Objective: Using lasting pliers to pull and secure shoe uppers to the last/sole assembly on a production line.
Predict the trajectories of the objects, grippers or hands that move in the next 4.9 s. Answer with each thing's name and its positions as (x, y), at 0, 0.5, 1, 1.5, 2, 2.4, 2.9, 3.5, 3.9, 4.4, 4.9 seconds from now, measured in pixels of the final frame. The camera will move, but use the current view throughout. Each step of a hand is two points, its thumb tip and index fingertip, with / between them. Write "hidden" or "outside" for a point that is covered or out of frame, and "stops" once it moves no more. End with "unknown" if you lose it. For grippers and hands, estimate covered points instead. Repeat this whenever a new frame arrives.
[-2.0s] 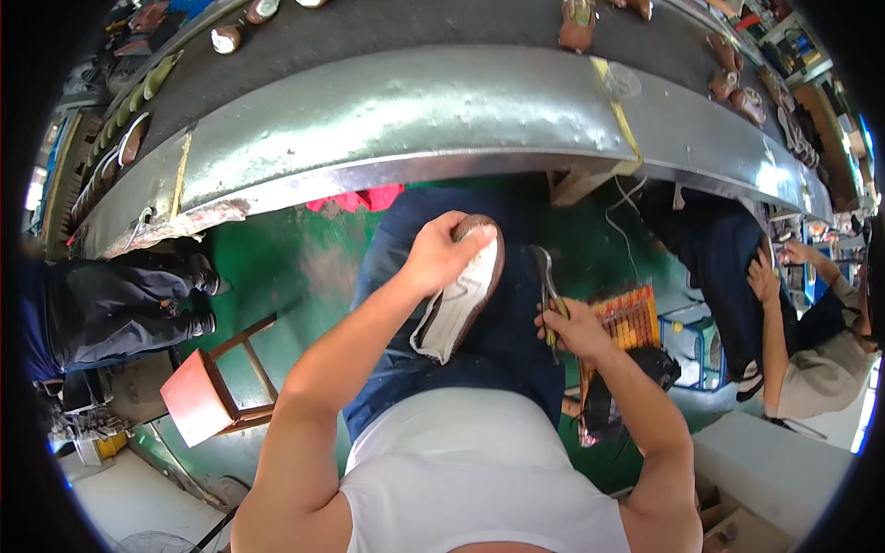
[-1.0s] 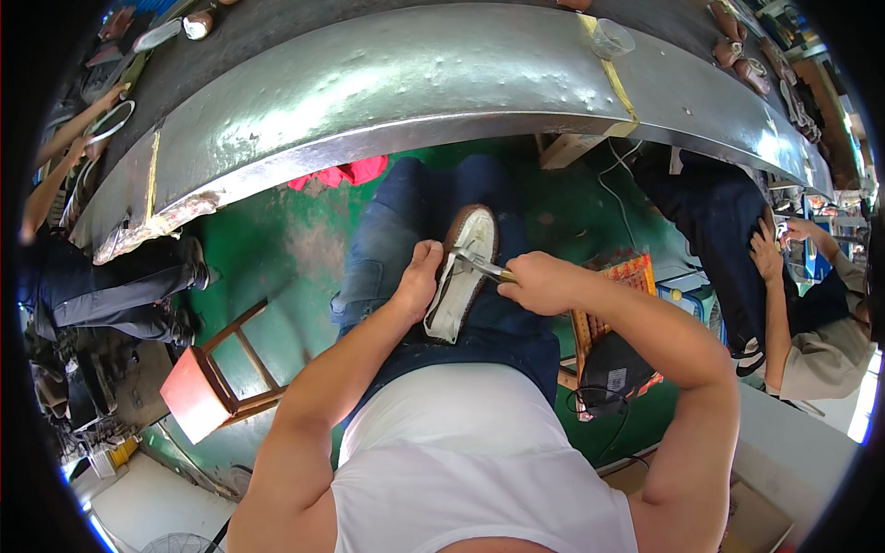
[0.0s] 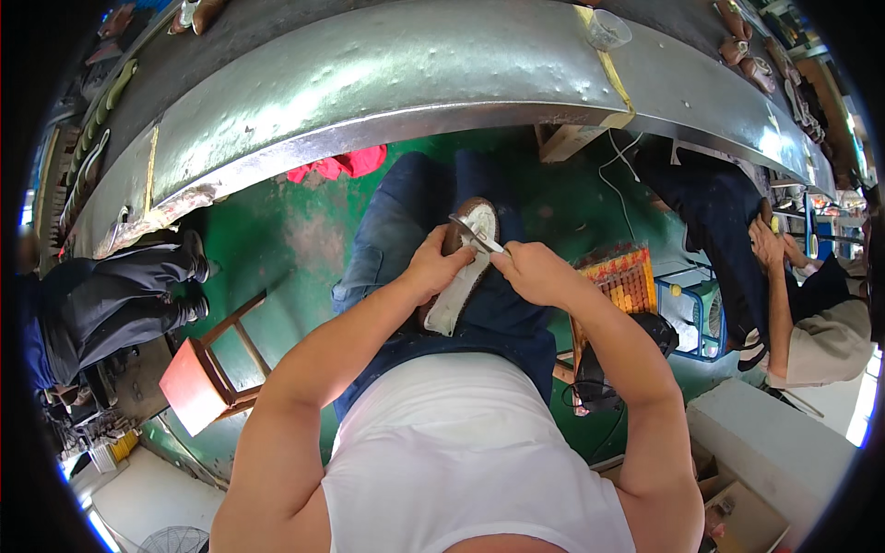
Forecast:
metal lasting pliers: (483, 239) (486, 300) (492, 304) (514, 262) (534, 251) (563, 208) (565, 151) (595, 7) (536, 89) (414, 24) (671, 65)
brown laced shoe on last: (459, 268) (458, 269) (468, 271) (461, 264) (416, 169) (392, 62) (416, 40) (419, 36) (334, 3) (318, 25) outside
left hand: (472, 251)/(457, 232) (476, 253)/(467, 233) (454, 297)/(438, 248) (455, 284)/(436, 238) (371, 154)/(442, 154) (326, 47)/(382, 58) (413, 31)/(396, 40) (448, 103)/(387, 46) (345, 31)/(326, 2) (286, 45)/(299, 29) outside
right hand: (495, 255)/(509, 263) (503, 328)/(514, 321) (512, 319)/(528, 322) (523, 285)/(531, 297) (541, 267)/(536, 283) (570, 234)/(564, 248) (561, 185)/(562, 192) (593, 64)/(522, 38) (559, 102)/(516, 121) (472, 33)/(392, 93) (671, 87)/(686, 85)

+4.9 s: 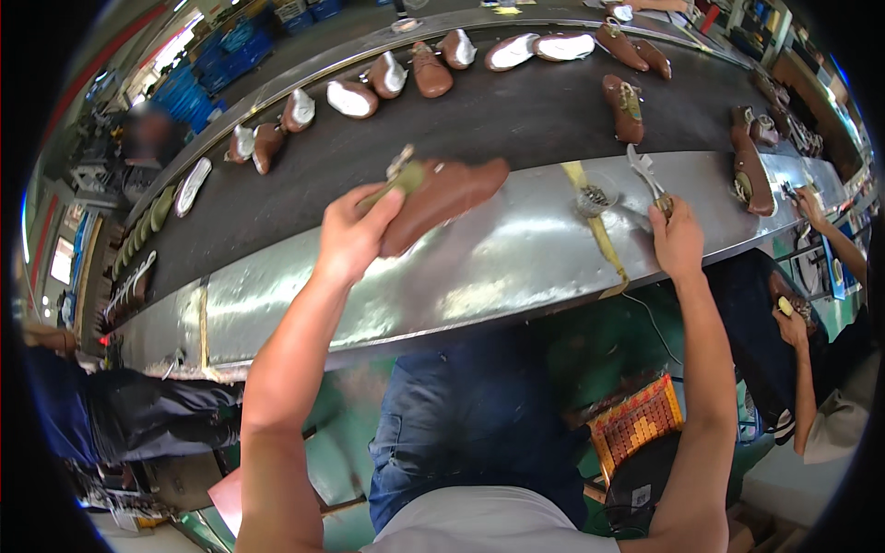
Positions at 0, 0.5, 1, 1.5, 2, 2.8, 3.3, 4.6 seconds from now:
metal lasting pliers: (651, 182) (641, 190) (642, 199) (650, 198) (650, 184) (464, 383) (483, 385) (493, 442)
brown laced shoe on last: (431, 198) (573, 106) stops
brown shoe with white insole: (458, 48) (458, 48) (458, 48) (459, 78) (280, 288) (445, 454) (454, 459) (453, 453)
brown shoe with white insole: (430, 69) (430, 69) (412, 49) (426, 72) (247, 265) (251, 287) stops
left hand: (395, 191)/(394, 190) (497, 89)/(477, 77) (423, 61)/(416, 61) (430, 94)/(410, 104) (259, 330)/(253, 315) (454, 423)/(437, 379) (448, 439)/(458, 390) (449, 410)/(448, 380)
right hand: (655, 210)/(670, 198) (644, 219)/(663, 203) (643, 228)/(664, 209) (649, 227)/(669, 212) (644, 219)/(660, 202) (455, 445)/(475, 395) (488, 432)/(482, 410) (502, 453)/(485, 456)

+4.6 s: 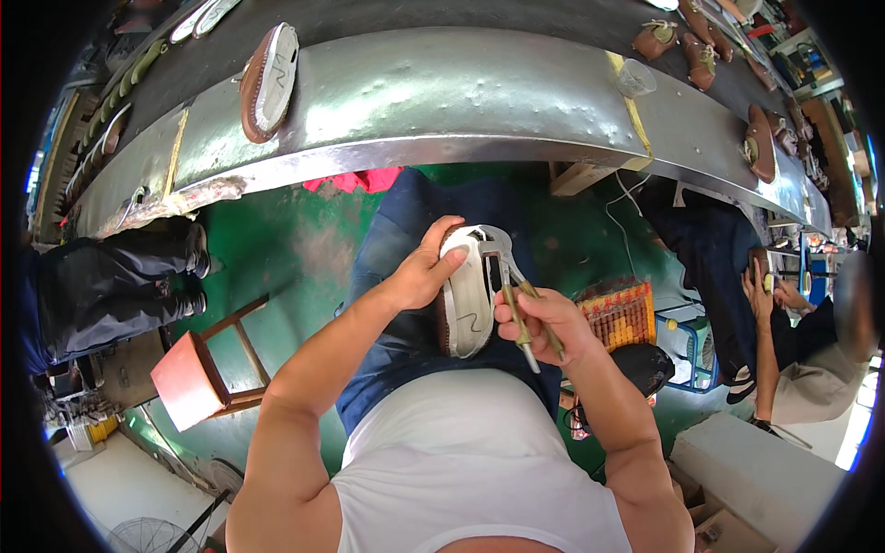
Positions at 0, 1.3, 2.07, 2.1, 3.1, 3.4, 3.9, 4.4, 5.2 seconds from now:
metal lasting pliers: (512, 288) (494, 272) (505, 258) (511, 260) (494, 312) (483, 307) (491, 276) (502, 247) (528, 260)
brown shoe with white insole: (467, 292) (463, 293) (467, 292) (468, 291) (482, 289) (467, 283) (472, 279) stops
left hand: (460, 251)/(460, 222) (454, 256)/(458, 226) (450, 276)/(452, 243) (448, 280)/(451, 245) (468, 334)/(446, 281) (432, 279)/(443, 274) (446, 286)/(442, 264) (467, 295)/(473, 260) (439, 311)/(427, 250)
right hand: (521, 302)/(500, 304) (502, 294)/(507, 286) (489, 300)/(509, 293) (488, 305)/(511, 293) (528, 328)/(524, 307) (515, 326)/(513, 313) (518, 293)/(518, 276) (509, 284)/(522, 281) (560, 277)/(549, 241)

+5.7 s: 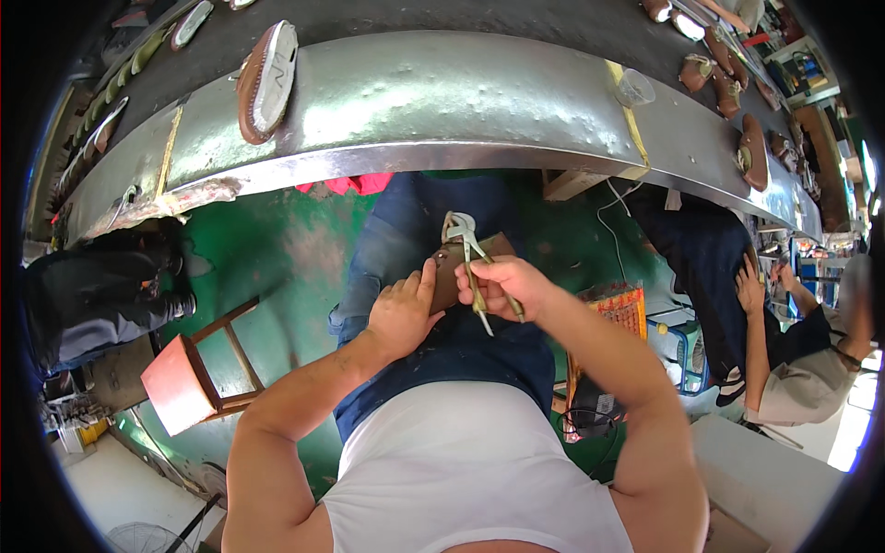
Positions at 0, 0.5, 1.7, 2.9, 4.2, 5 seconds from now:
metal lasting pliers: (473, 259) (562, 274) (494, 301) (509, 288) (488, 282) (516, 286)
brown shoe with white insole: (459, 272) (477, 271) (465, 291) (460, 291) (471, 289) (446, 57)
left hand: (433, 314)/(426, 256) (428, 303)/(432, 222) (448, 283)/(444, 278) (461, 264)/(462, 258) (469, 301)/(446, 261) (414, 60)/(419, 34)
right hand: (470, 273)/(462, 285) (549, 301)/(545, 292) (506, 328)/(506, 305) (511, 306)/(512, 321) (496, 315)/(510, 320) (521, 288)/(511, 305)

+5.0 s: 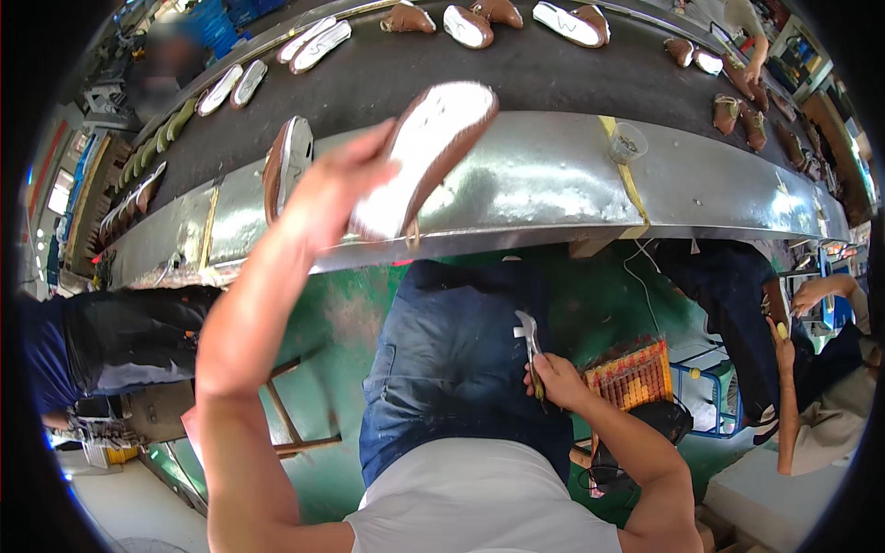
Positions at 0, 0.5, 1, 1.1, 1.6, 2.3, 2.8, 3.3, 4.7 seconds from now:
metal lasting pliers: (532, 353) (530, 332) (531, 352) (533, 354) (523, 341) (546, 339) (497, 356) (495, 358) (497, 338)
brown shoe with white insole: (426, 159) (488, 53) (498, 60) stops
brown shoe with white insole: (408, 18) (408, 18) (411, 19) (411, 14) (365, 106) (480, 358) (461, 358) (458, 366) (467, 360)
left hand: (398, 166)/(406, 131) (457, 76)/(470, 75) (427, 19)/(416, 31) (418, 18)/(414, 27) (324, 142)/(360, 133) (502, 347)/(470, 321) (457, 326)/(455, 294) (451, 329)/(452, 301) (459, 344)/(469, 300)
right hand: (536, 354)/(529, 370) (536, 335)/(523, 354) (530, 322)/(517, 333) (529, 327)/(516, 336) (531, 342)/(519, 364) (539, 369)/(538, 360) (496, 394)/(492, 380) (497, 383)/(491, 382) (493, 369)/(512, 364)

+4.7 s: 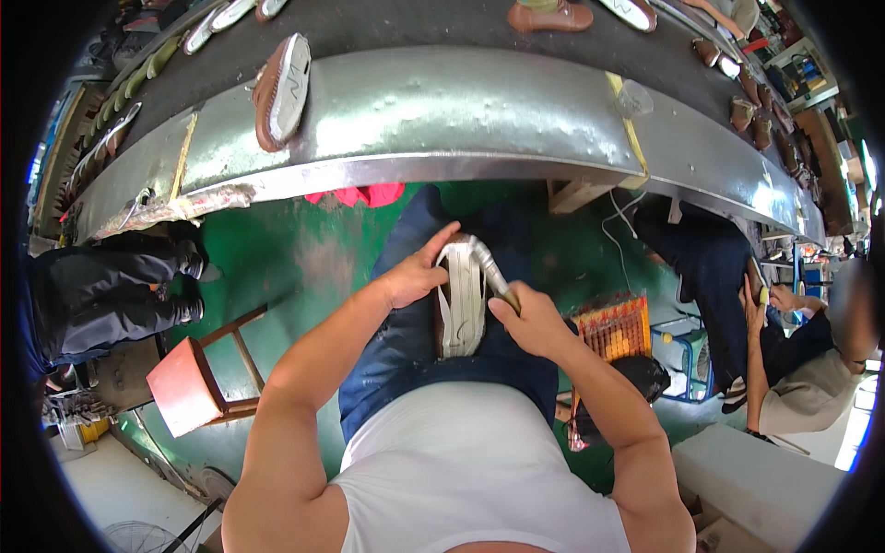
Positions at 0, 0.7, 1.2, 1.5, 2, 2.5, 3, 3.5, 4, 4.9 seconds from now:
metal lasting pliers: (494, 274) (518, 268) (515, 253) (512, 264) (515, 326) (488, 324) (505, 305) (528, 291) (506, 290) (527, 307)
brown shoe with white insole: (460, 296) (479, 305) (482, 301) (470, 297) (486, 297) (482, 287) (486, 292) (488, 291) (479, 295) (470, 305)
left hand: (452, 279)/(464, 235) (443, 310)/(453, 285) (385, 229)/(373, 225) (455, 294)/(451, 293) (472, 337)/(456, 283) (443, 283)/(452, 275) (460, 299)/(457, 273) (472, 312)/(487, 282) (463, 323)/(446, 282) (466, 309)/(462, 276)
right hand: (489, 305)/(506, 302) (505, 320)/(495, 288) (502, 316)/(497, 288) (495, 307)/(498, 289) (536, 349)/(533, 324) (515, 343)/(512, 329) (535, 326)/(530, 307) (535, 316)/(536, 308) (519, 311)/(522, 314) (538, 341)/(538, 329)

